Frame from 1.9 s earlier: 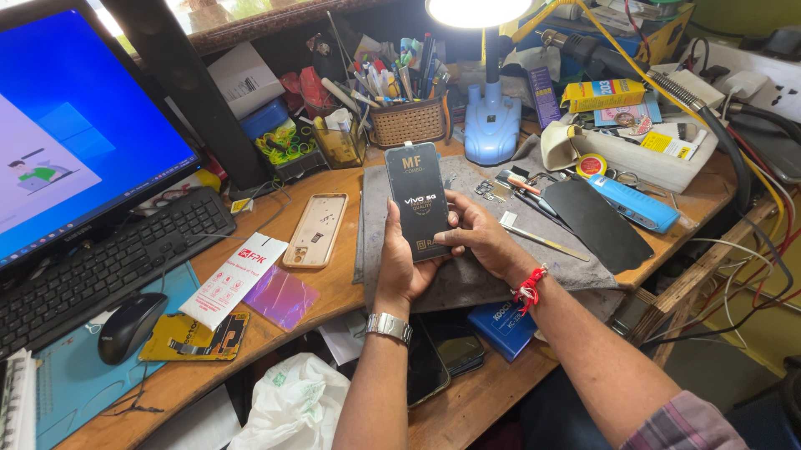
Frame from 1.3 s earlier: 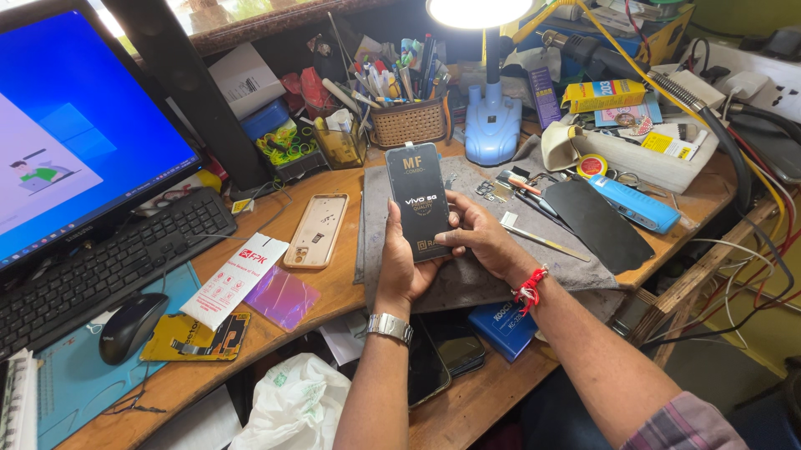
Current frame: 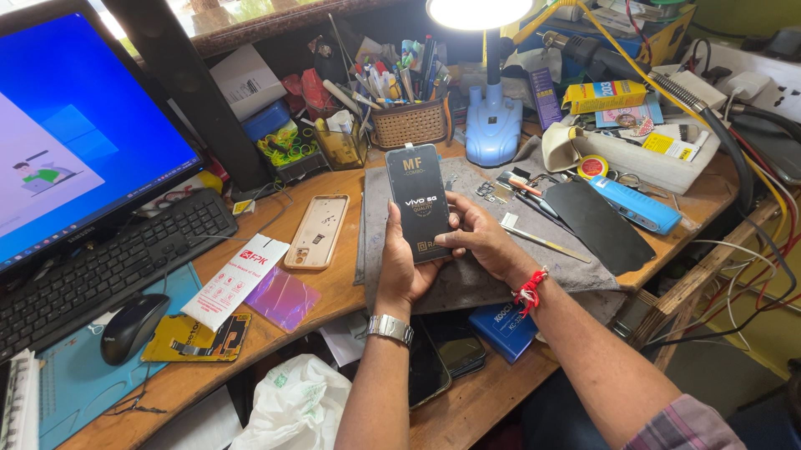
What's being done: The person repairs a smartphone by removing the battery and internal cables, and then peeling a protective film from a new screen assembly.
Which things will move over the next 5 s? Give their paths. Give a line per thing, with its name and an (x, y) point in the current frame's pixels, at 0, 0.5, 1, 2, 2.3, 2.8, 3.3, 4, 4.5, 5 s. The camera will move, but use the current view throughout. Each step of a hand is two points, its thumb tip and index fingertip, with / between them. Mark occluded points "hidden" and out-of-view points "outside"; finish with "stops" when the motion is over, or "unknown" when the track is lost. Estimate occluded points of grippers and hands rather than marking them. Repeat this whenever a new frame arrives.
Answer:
right hand: (438, 240)/(432, 195) (439, 240)/(433, 194) (438, 240)/(433, 194) (435, 245)/(440, 183) (434, 251)/(440, 184) (455, 199)/(448, 175) (460, 199)/(451, 180) (419, 287)/(408, 236) (440, 233)/(442, 188) (483, 204)/(468, 174)

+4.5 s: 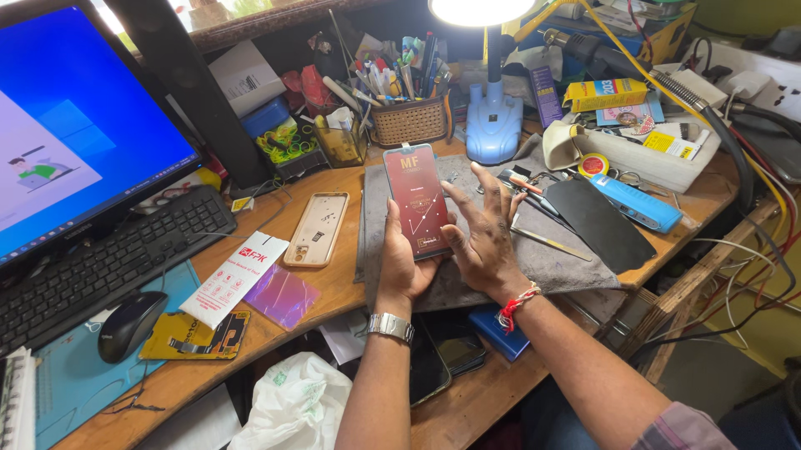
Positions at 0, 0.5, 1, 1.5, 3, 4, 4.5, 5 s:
vivo smartphone with printed screen film: (418, 202) (419, 205) (427, 203) (448, 209) (430, 202) (431, 203) (433, 204) (449, 210)
left hand: (384, 203)/(432, 195) (384, 202)/(438, 198) (390, 201)/(444, 201) (413, 200)/(466, 210) (393, 197)/(451, 198) (394, 198)/(452, 199) (398, 198)/(455, 203) (414, 198)/(466, 208)
right hand: (442, 231)/(443, 186) (485, 202)/(470, 172) (465, 214)/(468, 170) (468, 218)/(483, 159) (475, 213)/(450, 194) (475, 214)/(451, 196) (480, 218)/(471, 169) (487, 221)/(489, 155)

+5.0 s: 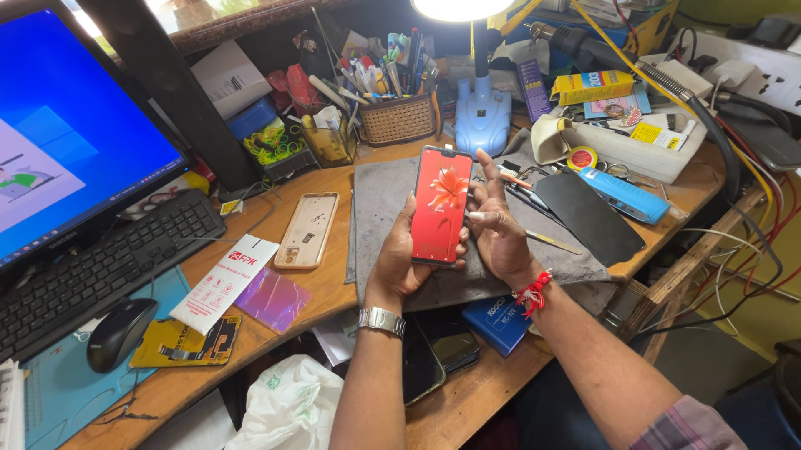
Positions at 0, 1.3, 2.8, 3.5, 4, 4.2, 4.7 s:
vivo smartphone with printed screen film: (441, 207) (444, 208) (444, 208) (440, 209) (423, 203) (420, 204) (427, 204)
left hand: (405, 196)/(457, 205) (410, 195)/(461, 208) (411, 195)/(461, 207) (407, 198)/(457, 207) (389, 197)/(441, 195) (386, 199)/(436, 195) (393, 200)/(441, 199)
right hand: (479, 218)/(479, 151) (479, 217)/(477, 151) (479, 219)/(470, 157) (481, 218)/(483, 165) (479, 214)/(461, 216) (467, 211)/(466, 189) (445, 216)/(447, 206)

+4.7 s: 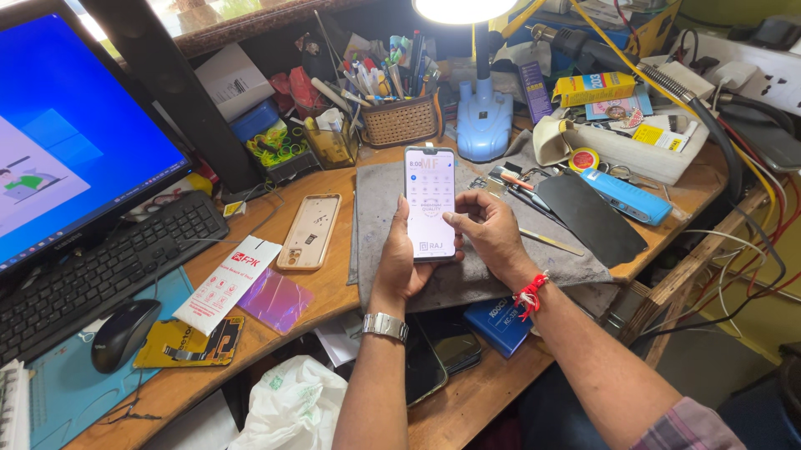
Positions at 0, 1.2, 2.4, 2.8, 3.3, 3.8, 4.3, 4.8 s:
right hand: (449, 216)/(451, 206) (469, 204)/(454, 198) (468, 196)/(445, 195) (443, 247)/(440, 191) (448, 216)/(436, 200) (447, 217)/(436, 201) (445, 225)/(436, 199) (453, 212)/(441, 209)

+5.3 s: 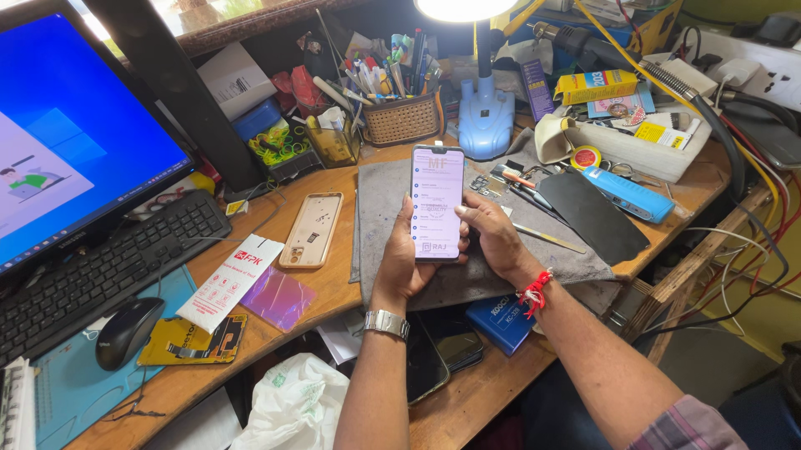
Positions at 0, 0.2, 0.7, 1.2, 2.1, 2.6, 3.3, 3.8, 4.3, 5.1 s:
vivo smartphone with printed screen film: (437, 204) (436, 204) (430, 203) (426, 203) (453, 210) (441, 204) (434, 201) (423, 199) (422, 198) (447, 204)
left hand: (402, 200)/(453, 207) (402, 199)/(454, 207) (395, 199)/(449, 201) (393, 200)/(443, 197) (421, 204)/(465, 208) (407, 202)/(446, 199) (400, 199)/(448, 202) (390, 199)/(435, 192) (389, 197)/(438, 189) (416, 204)/(448, 195)
right hand: (457, 207)/(439, 205) (463, 204)/(439, 205) (469, 204)/(451, 187) (454, 216)/(449, 187) (475, 196)/(460, 216) (446, 228)/(439, 197) (456, 210)/(439, 201) (453, 213)/(445, 192) (443, 223)/(439, 197) (433, 217)/(437, 198)

